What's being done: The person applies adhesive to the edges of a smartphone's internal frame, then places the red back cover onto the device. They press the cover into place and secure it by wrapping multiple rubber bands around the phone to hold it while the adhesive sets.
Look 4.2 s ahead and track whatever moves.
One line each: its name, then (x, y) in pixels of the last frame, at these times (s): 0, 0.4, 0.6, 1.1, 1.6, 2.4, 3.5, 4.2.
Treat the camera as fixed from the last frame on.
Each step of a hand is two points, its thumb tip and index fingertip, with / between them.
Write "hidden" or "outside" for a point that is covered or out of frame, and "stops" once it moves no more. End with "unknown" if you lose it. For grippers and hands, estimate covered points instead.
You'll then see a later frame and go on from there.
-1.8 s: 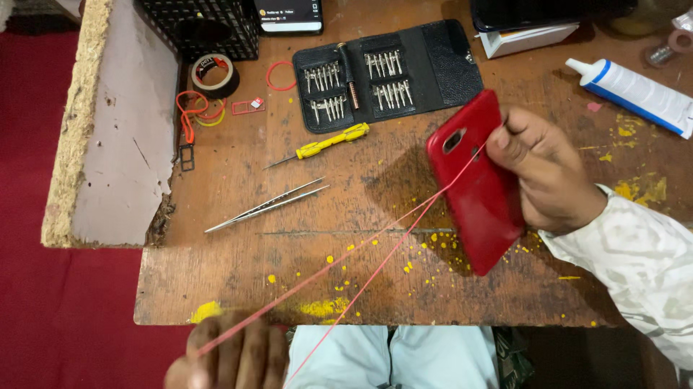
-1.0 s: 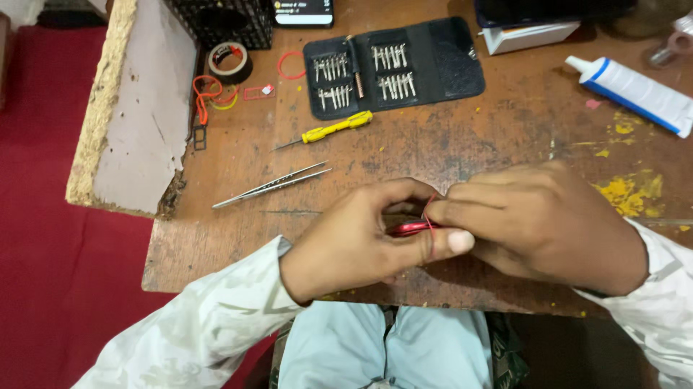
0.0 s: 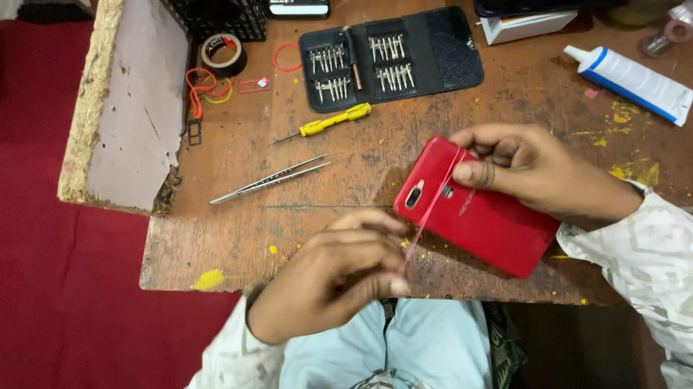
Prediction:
red smartphone: (476, 211) (495, 201) (493, 207) (486, 220) (447, 268) (452, 232) (491, 211) (460, 224)
red rubber band: (427, 214) (422, 219) (428, 231) (424, 255) (402, 279) (439, 250) (468, 186) (433, 182)
left hand: (401, 279)/(391, 271) (385, 317)/(374, 317) (380, 364)/(377, 359) (334, 326)/(341, 265) (407, 305)/(423, 245) (437, 277)/(432, 231) (438, 219)/(411, 183) (390, 208)/(386, 185)
right hand: (457, 174)/(438, 156) (478, 160)/(454, 141) (477, 160)/(448, 145) (498, 194)/(466, 172) (497, 265)/(471, 242) (471, 280)/(448, 241) (496, 188)/(484, 152) (468, 171)/(436, 153)

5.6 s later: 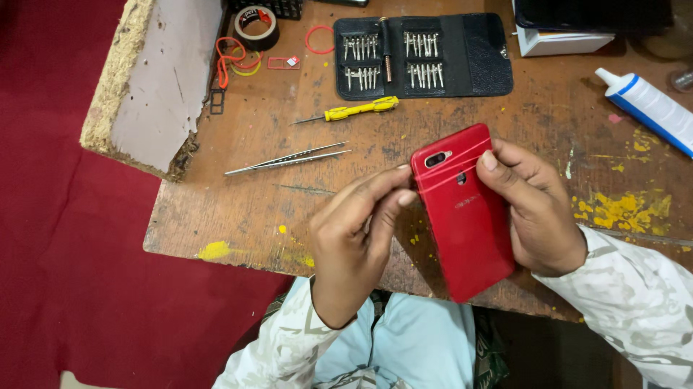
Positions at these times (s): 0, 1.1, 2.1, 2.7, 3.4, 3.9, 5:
red smartphone: (466, 213) (496, 230) (474, 209) (469, 204) (467, 202) (470, 203) (504, 200)
red rubber band: (453, 170) (452, 194) (453, 166) (453, 162) (455, 160) (456, 160) (500, 153)
left hand: (411, 194)/(403, 170) (423, 216)/(418, 187) (433, 216)/(410, 184) (425, 204)/(409, 190) (423, 202)/(406, 177) (422, 203)/(408, 174) (503, 215)/(470, 215)
right hand: (490, 156)/(458, 148) (478, 172)/(449, 173) (491, 156)/(457, 144) (495, 156)/(463, 135) (493, 159)/(493, 129) (500, 154)/(489, 136) (551, 151)/(525, 126)

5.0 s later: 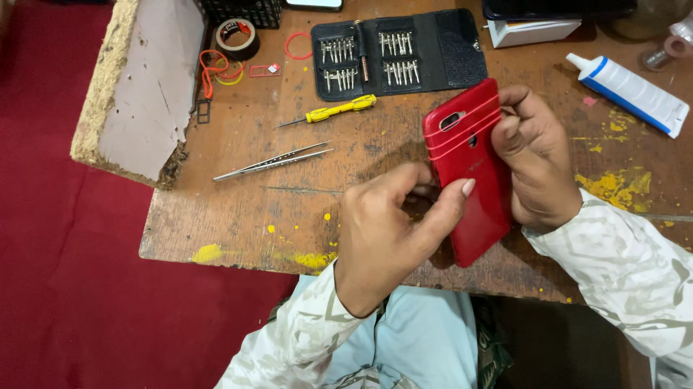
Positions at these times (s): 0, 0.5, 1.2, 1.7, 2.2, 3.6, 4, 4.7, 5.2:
red smartphone: (471, 173) (511, 184) (489, 199) (505, 176) (446, 161) (421, 181) (418, 175) (421, 173) (430, 169)
red rubber band: (463, 129) (444, 205) (422, 198) (443, 179) (495, 149) hidden hidden (479, 194) (490, 186)
left hand: (465, 184)/(438, 189) (443, 211)/(438, 189) (416, 201)/(424, 177) (447, 205)/(434, 160) (404, 183)/(398, 162) (397, 188)/(396, 168) (402, 177)/(385, 145) (384, 179)/(355, 119) (393, 195)/(354, 114)
right hand: (512, 123)/(490, 104) (507, 205)/(505, 162) (473, 220)/(496, 176) (487, 195)/(498, 165) (490, 172)/(505, 126) (438, 190)/(437, 171) (444, 180)/(440, 163) (462, 146)/(450, 148) (469, 134)/(458, 145)

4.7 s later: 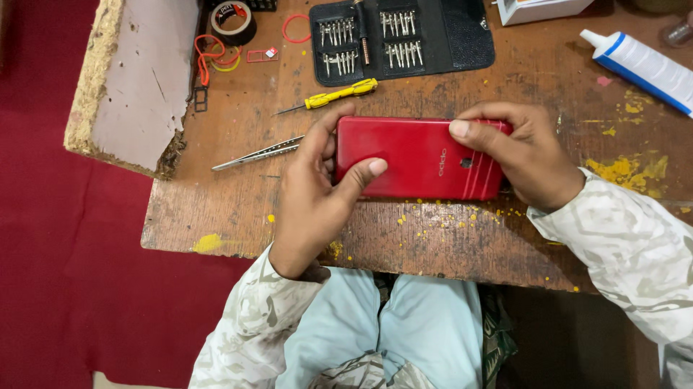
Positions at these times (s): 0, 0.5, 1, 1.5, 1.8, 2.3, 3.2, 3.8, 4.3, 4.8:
red smartphone: (420, 158) (430, 153) (428, 155) (455, 84) (450, 85) (437, 111) (443, 89) (440, 86) (451, 103) (461, 105)
red rubber band: (480, 178) (491, 170) (487, 172) (507, 132) (500, 134) (485, 149) (505, 124) (506, 124) (528, 127) (507, 152)
red rubber band: (297, 28) (297, 28) (297, 28) (297, 28) (304, 18) (318, 2) (368, 50) (359, 35) (391, 71) (422, 85)
left hand: (381, 164)/(352, 103) (390, 180)/(350, 97) (372, 165)/(341, 87) (278, 33)/(282, 33) (295, 25)/(289, 31) (317, 16)/(317, 16) (336, 56)/(360, 50) (362, 54)/(355, 20) (386, 89)/(379, 68) (415, 113)/(417, 119)
right hand: (463, 129)/(451, 132) (470, 116)/(459, 128) (471, 160)/(457, 162) (507, 82)/(476, 78) (498, 90)/(470, 76) (476, 123)/(455, 108) (457, 115)/(461, 99) (455, 119)/(458, 101) (488, 127)/(477, 113) (514, 128)/(493, 127)

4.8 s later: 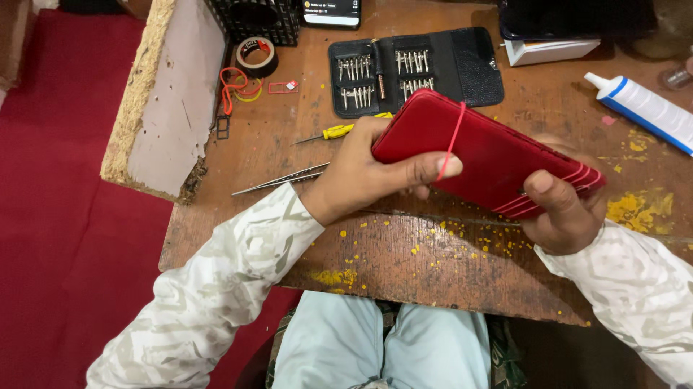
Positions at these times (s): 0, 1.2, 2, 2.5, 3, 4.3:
red smartphone: (487, 157) (474, 220) (474, 144) (456, 143) (455, 146) (465, 130)
red rubber band: (531, 201) (510, 236) (543, 187) (523, 183) (514, 192) (485, 196)
red rubber band: (453, 140) (449, 208) (479, 157) (476, 152) (469, 163) (479, 159)
left hand: (448, 168)/(444, 168) (427, 206)/(453, 179) (484, 218)/(456, 195) (457, 178)/(448, 166) (457, 196)/(449, 176) (462, 210)/(453, 182)
right hand: (539, 180)/(516, 175) (475, 220)/(472, 196) (491, 173)/(497, 153) (482, 174)/(482, 150) (472, 179)/(481, 138) (507, 140)/(478, 134)

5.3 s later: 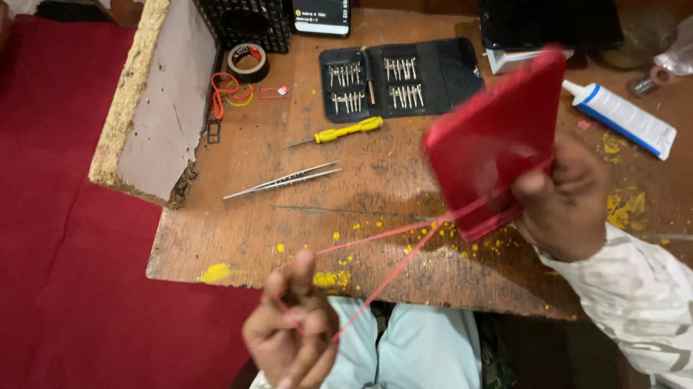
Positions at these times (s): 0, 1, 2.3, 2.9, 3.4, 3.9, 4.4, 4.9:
red smartphone: (494, 149) (430, 254) (445, 273) (450, 303) (503, 242) (544, 275) outside outside
red rubber band: (489, 224) (472, 321) (489, 337) (503, 372) (545, 317) (553, 370) hidden hidden
red rubber band: (401, 243) (430, 317) (446, 302) (458, 319) (492, 316) outside outside outside
left hand: (279, 311)/(274, 284) (392, 340)/(379, 335) (421, 326)/(391, 315) (453, 372)/(394, 353) outside/(414, 380) outside outside outside
right hand: (530, 180)/(498, 153) (456, 272)/(453, 256) (476, 270)/(455, 268) (461, 317)/(452, 301) (536, 249)/(520, 248) (600, 300)/(551, 282) outside outside

